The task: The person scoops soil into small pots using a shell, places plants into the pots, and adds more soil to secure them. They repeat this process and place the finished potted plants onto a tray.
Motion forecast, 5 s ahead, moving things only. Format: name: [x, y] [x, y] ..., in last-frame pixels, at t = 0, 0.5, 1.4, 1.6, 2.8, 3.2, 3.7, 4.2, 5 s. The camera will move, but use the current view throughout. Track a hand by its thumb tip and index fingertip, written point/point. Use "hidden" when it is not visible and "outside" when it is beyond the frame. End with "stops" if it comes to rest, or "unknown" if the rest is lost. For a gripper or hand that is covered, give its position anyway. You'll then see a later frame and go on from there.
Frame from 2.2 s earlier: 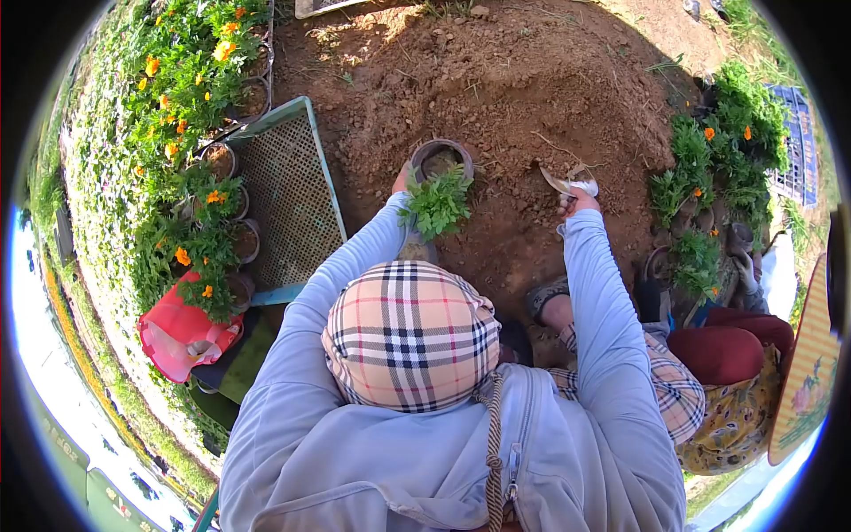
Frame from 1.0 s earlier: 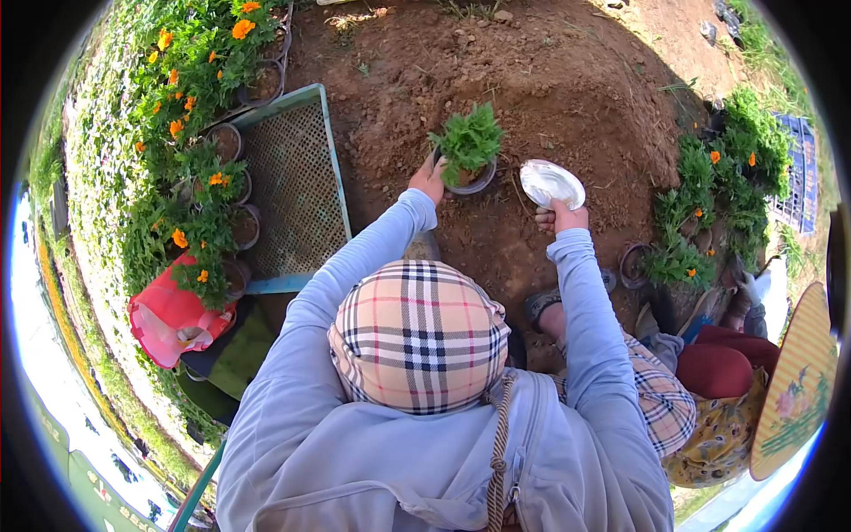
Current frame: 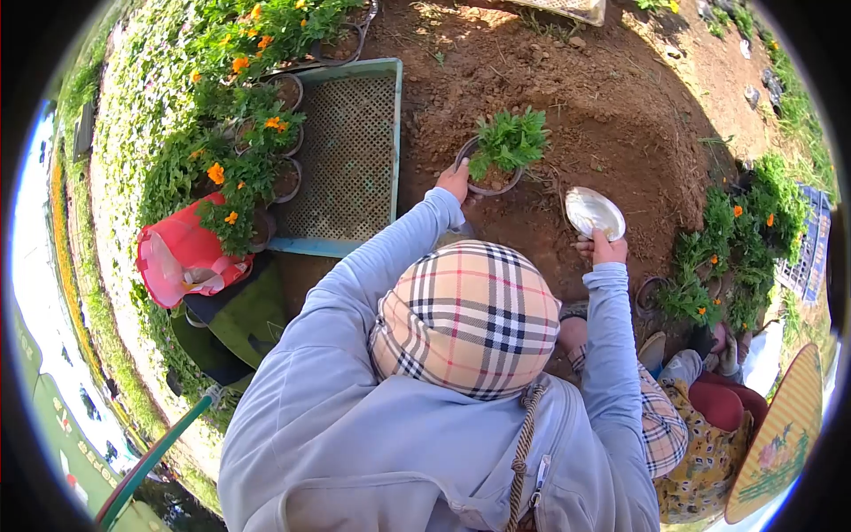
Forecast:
pearly shell scoop: [594, 214] [582, 242] [637, 282] [637, 284] [585, 237] [575, 229] [617, 215] [552, 189] [601, 216]
small pot with leafy seedling: [495, 160] [283, 218] [282, 203] stops
small pot with orange marigold: hidden hidden hidden hidden [525, 169] [489, 185] [517, 187] [516, 196] [526, 188]
left hand: [463, 161]/[471, 168] [290, 231]/[302, 226] [389, 202]/[395, 198] [439, 197]/[444, 193] [516, 182]/[500, 189] [480, 195]/[480, 196] [498, 201]/[496, 177] [498, 178]/[501, 173] [504, 189]/[500, 176]
right hand: [594, 228]/[589, 224] [583, 258]/[580, 253] [640, 289]/[637, 291] [642, 292]/[635, 295] [599, 239]/[590, 240] [583, 238]/[577, 238] [613, 210]/[610, 209] [561, 213]/[558, 189] [603, 230]/[596, 228]

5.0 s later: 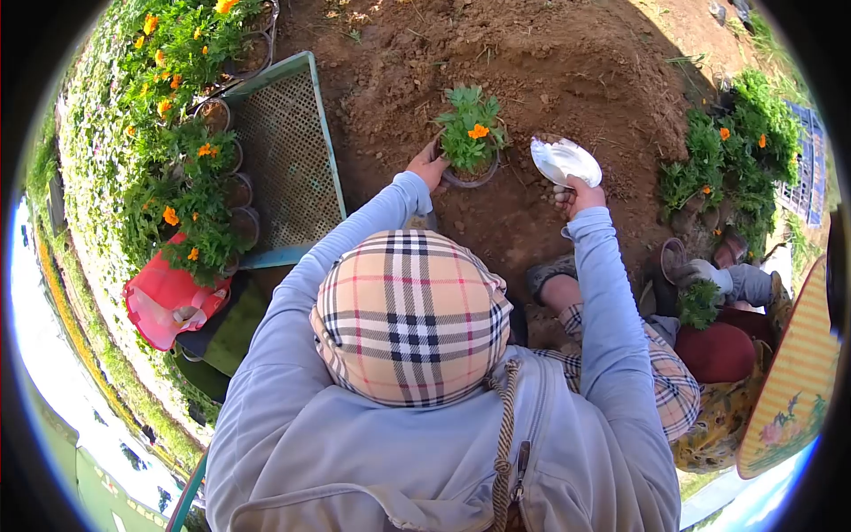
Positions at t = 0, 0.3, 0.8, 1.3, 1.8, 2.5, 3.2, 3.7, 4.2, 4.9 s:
pearly shell scoop: [565, 162] [507, 177] [535, 184] [550, 199] [563, 213] [620, 209] [469, 183] [535, 160] [556, 146] [593, 170]
small pot with orange marigold: [469, 149] [461, 147] [246, 263] [244, 243] [245, 251] stops
small pot with broad-leaved seedling: hidden hidden [647, 234] [647, 234] [647, 234] [647, 234] [462, 119] [438, 144] [464, 159] [466, 157]
left hand: [448, 155]/[444, 141] [431, 157]/[432, 151] [258, 273]/[266, 270] [246, 255]/[243, 257] [272, 265]/[273, 271] [445, 172]/[446, 177] [451, 134]/[450, 139] [440, 150]/[435, 152] [446, 145]/[441, 133] [447, 143]/[442, 129]
right hand: [569, 177]/[562, 175] [519, 188]/[512, 185] [537, 206]/[534, 204] [545, 212]/[544, 206] [569, 220]/[565, 223] [629, 220]/[624, 223] [490, 177]/[488, 173] [542, 168]/[537, 170] [554, 143]/[548, 144] [589, 175]/[584, 172]

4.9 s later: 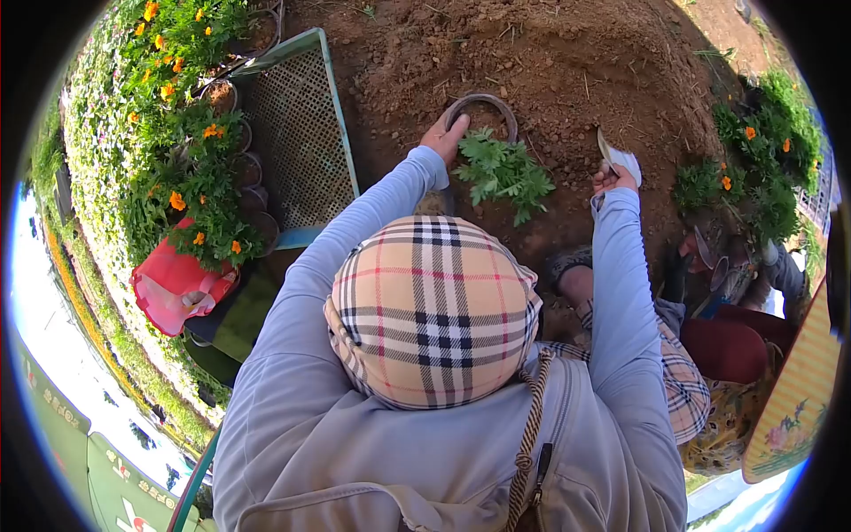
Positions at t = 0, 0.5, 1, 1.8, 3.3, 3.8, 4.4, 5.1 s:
pearly shell scoop: [618, 160] [550, 120] [574, 163] [531, 218] [544, 134] [594, 176] [579, 135] [623, 167]
small pot with broad-leaved seedling: [487, 140] [484, 134] [294, 112] [242, 83] stops
small pot with bushy seedling: hidden hidden hidden [627, 207] [487, 150] [486, 159] [513, 157] [482, 146]
left hand: [468, 124]/[462, 109] [461, 128]/[460, 121] [297, 119]/[308, 111] [323, 110]/[334, 106] [478, 133]/[468, 107] [475, 131]/[472, 122] [487, 131]/[487, 121] [451, 132]/[456, 140]
right hand: [614, 164]/[609, 161] [561, 138]/[557, 133] [578, 177]/[574, 174] [546, 224]/[544, 222] [555, 146]/[548, 143] [595, 179]/[592, 180] [579, 147]/[573, 144] [616, 172]/[610, 169]

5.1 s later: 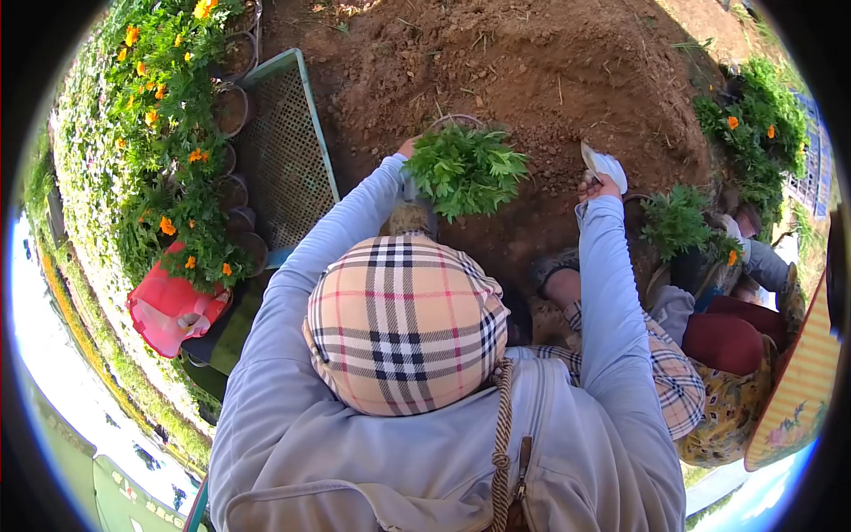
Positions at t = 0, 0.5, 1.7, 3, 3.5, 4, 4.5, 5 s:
pearly shell scoop: [604, 168] [539, 147] [575, 206] [556, 211] [556, 207] [579, 214] [627, 212] [519, 179]
small pot with bushy seedling: [460, 157] [468, 133] [229, 148] stops
left hand: [429, 145]/[435, 152] [438, 147]/[441, 148] [249, 142]/[264, 139] [450, 145]/[471, 114] [304, 117]/[301, 108] [424, 150]/[421, 146] [454, 179]/[456, 173] [472, 144]/[484, 156]
right hand: [596, 174]/[590, 171] [540, 158]/[538, 146] [584, 220]/[581, 221] [565, 223]/[559, 224] [565, 222]/[558, 221] [582, 227]/[581, 223] [630, 219]/[628, 221] [538, 188]/[532, 180]

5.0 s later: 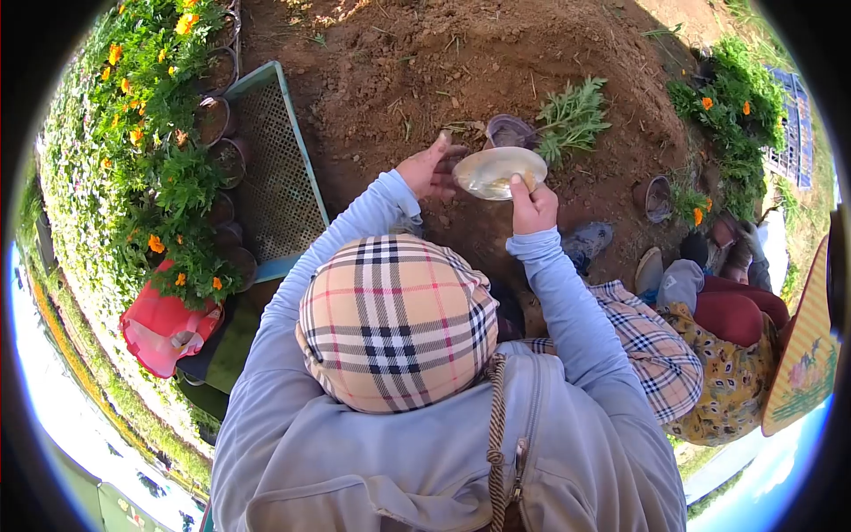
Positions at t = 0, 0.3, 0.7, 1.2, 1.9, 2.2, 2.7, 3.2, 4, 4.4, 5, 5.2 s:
pearly shell scoop: [499, 173] [458, 199] [543, 186] [540, 181] [533, 166] [558, 130] [539, 131] [566, 177] [544, 152] [539, 176] [544, 188] [555, 199]
small pot with tall seedling: [528, 133] [467, 136] [467, 148] [472, 160] [450, 165] [451, 147] [453, 149] [459, 152] [295, 177] [236, 214] [235, 206] [235, 206]
left hand: [450, 143]/[463, 154] [433, 137]/[433, 155] [439, 163]/[436, 158] [452, 161]/[441, 158] [429, 159]/[426, 151] [437, 185]/[435, 169] [447, 138]/[451, 130] [436, 142]/[440, 137] [310, 196]/[315, 187] [251, 208]/[254, 205] [260, 207]/[270, 204] [312, 194]/[317, 190]
right hand: [518, 180]/[511, 172] [476, 199]/[473, 191] [546, 195]/[542, 194] [530, 191]/[526, 188] [534, 178]/[530, 176] [554, 129]/[548, 130] [534, 142]/[527, 137] [567, 184]/[560, 180] [548, 166]/[540, 162] [542, 189]/[537, 186] [549, 195]/[542, 201] [561, 206]/[556, 210]

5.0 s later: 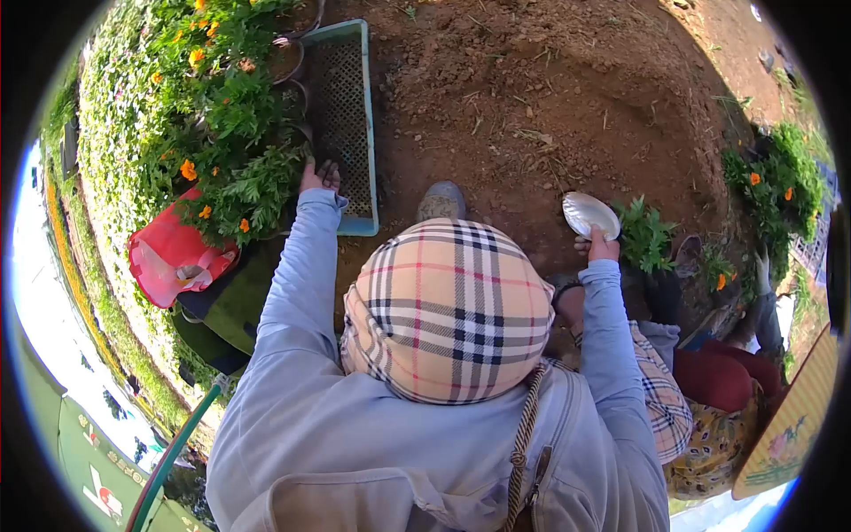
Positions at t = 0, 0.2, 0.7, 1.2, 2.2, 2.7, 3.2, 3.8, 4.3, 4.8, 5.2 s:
pearly shell scoop: [590, 217] [598, 229] [644, 247] [621, 218] [626, 153] [556, 140] [638, 196] [579, 148] [592, 203] [611, 218] [622, 223]
small pot with budding seedling: [648, 239] [648, 239] [648, 239] [648, 239] [510, 158] [519, 160] [502, 138] [474, 130] [288, 187] [285, 178] [282, 172]
left hand: [307, 159]/[319, 159] [368, 161]/[373, 158] [467, 153]/[473, 149] [520, 164]/[524, 163] [496, 148]/[480, 129] [493, 128]/[483, 122] [472, 131]/[482, 138] [446, 141]/[449, 133] [298, 193]/[309, 187] [291, 189]/[301, 184] [374, 184]/[382, 187]
right hand: [594, 225]/[586, 228] [602, 237]/[595, 241] [648, 254]/[649, 252] [631, 230]/[627, 221] [626, 147]/[621, 147] [571, 158]/[571, 148] [631, 201]/[626, 196] [586, 164]/[580, 159] [595, 217]/[591, 214] [608, 231]/[606, 229] [626, 233]/[618, 234]

